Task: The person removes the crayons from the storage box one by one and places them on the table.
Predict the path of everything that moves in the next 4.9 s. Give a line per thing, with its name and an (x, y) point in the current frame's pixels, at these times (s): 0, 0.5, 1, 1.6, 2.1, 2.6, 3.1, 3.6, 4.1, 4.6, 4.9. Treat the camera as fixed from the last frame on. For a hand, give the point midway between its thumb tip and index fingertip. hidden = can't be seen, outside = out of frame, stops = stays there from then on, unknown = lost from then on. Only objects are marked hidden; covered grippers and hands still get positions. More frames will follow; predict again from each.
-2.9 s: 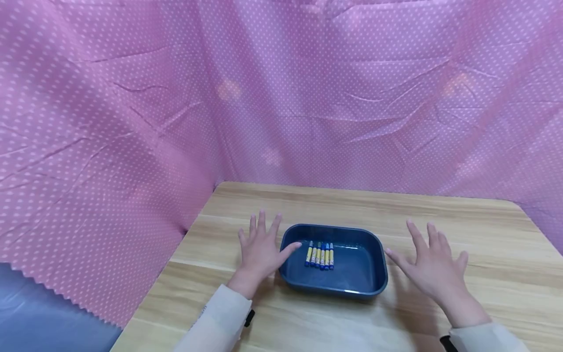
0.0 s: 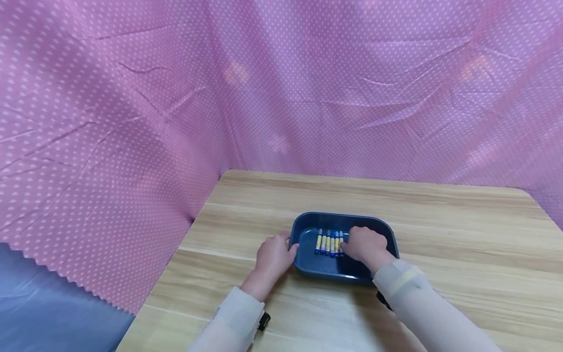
gray-blue crayon with yellow wrapper: (341, 242) (341, 242) (341, 241) (341, 241) (350, 234) (377, 225) (406, 223) (444, 232) (460, 250) (462, 260) (460, 262)
right hand: (342, 246) (341, 247) (340, 249) (338, 248) (346, 244) (372, 232) (402, 234) (436, 246) (451, 259) (456, 271) (455, 272)

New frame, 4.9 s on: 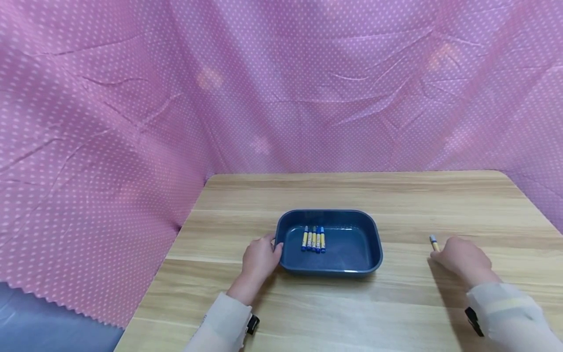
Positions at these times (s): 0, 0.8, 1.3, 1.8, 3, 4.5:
right hand: (434, 258) (437, 264) (430, 233) (403, 213) (334, 225) (319, 247)

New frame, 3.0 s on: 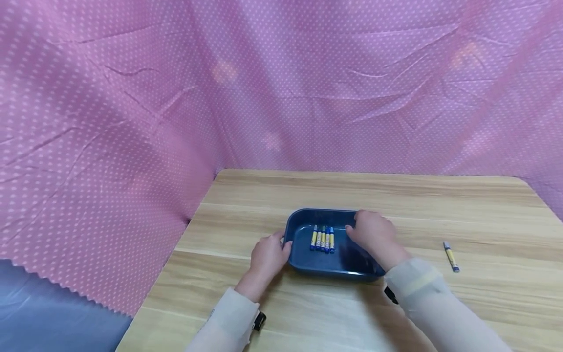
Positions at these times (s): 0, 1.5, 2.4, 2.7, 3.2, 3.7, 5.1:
light blue crayon with yellow wrapper: (332, 240) (332, 239) (338, 238) (339, 231) (352, 218) (374, 210) (428, 227)
right hand: (346, 225) (329, 246) (338, 248) (340, 243) (351, 227) (375, 219) (426, 238)

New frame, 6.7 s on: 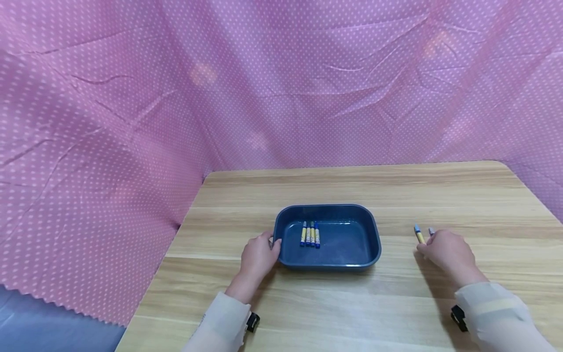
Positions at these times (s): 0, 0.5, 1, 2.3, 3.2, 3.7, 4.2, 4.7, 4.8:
right hand: (419, 252) (419, 254) (422, 254) (422, 214) (395, 198) (373, 198) (347, 208) (335, 216) (333, 217)

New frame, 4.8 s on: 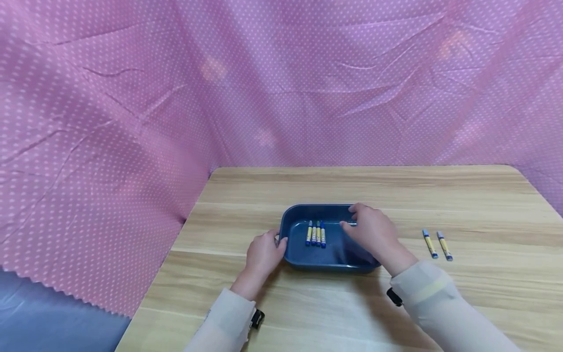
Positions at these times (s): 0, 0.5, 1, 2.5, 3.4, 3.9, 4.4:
right hand: (341, 217) (331, 224) (322, 229) (322, 238) (327, 244) stops

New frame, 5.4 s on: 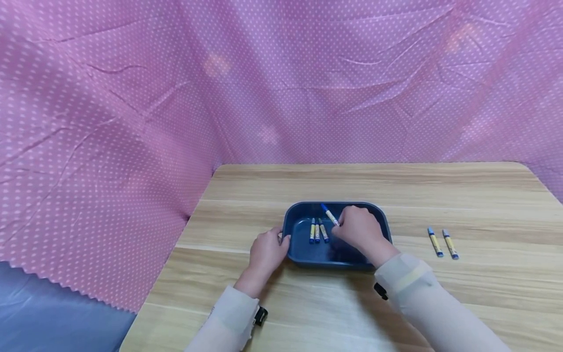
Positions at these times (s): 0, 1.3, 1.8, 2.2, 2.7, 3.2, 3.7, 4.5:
dark blue crayon with yellow wrapper: (332, 217) (347, 205) (362, 206) (378, 206) (398, 209) (411, 217) (420, 227) (423, 237)
right hand: (334, 229) (349, 218) (364, 219) (380, 219) (399, 223) (411, 230) (414, 239) (420, 252)

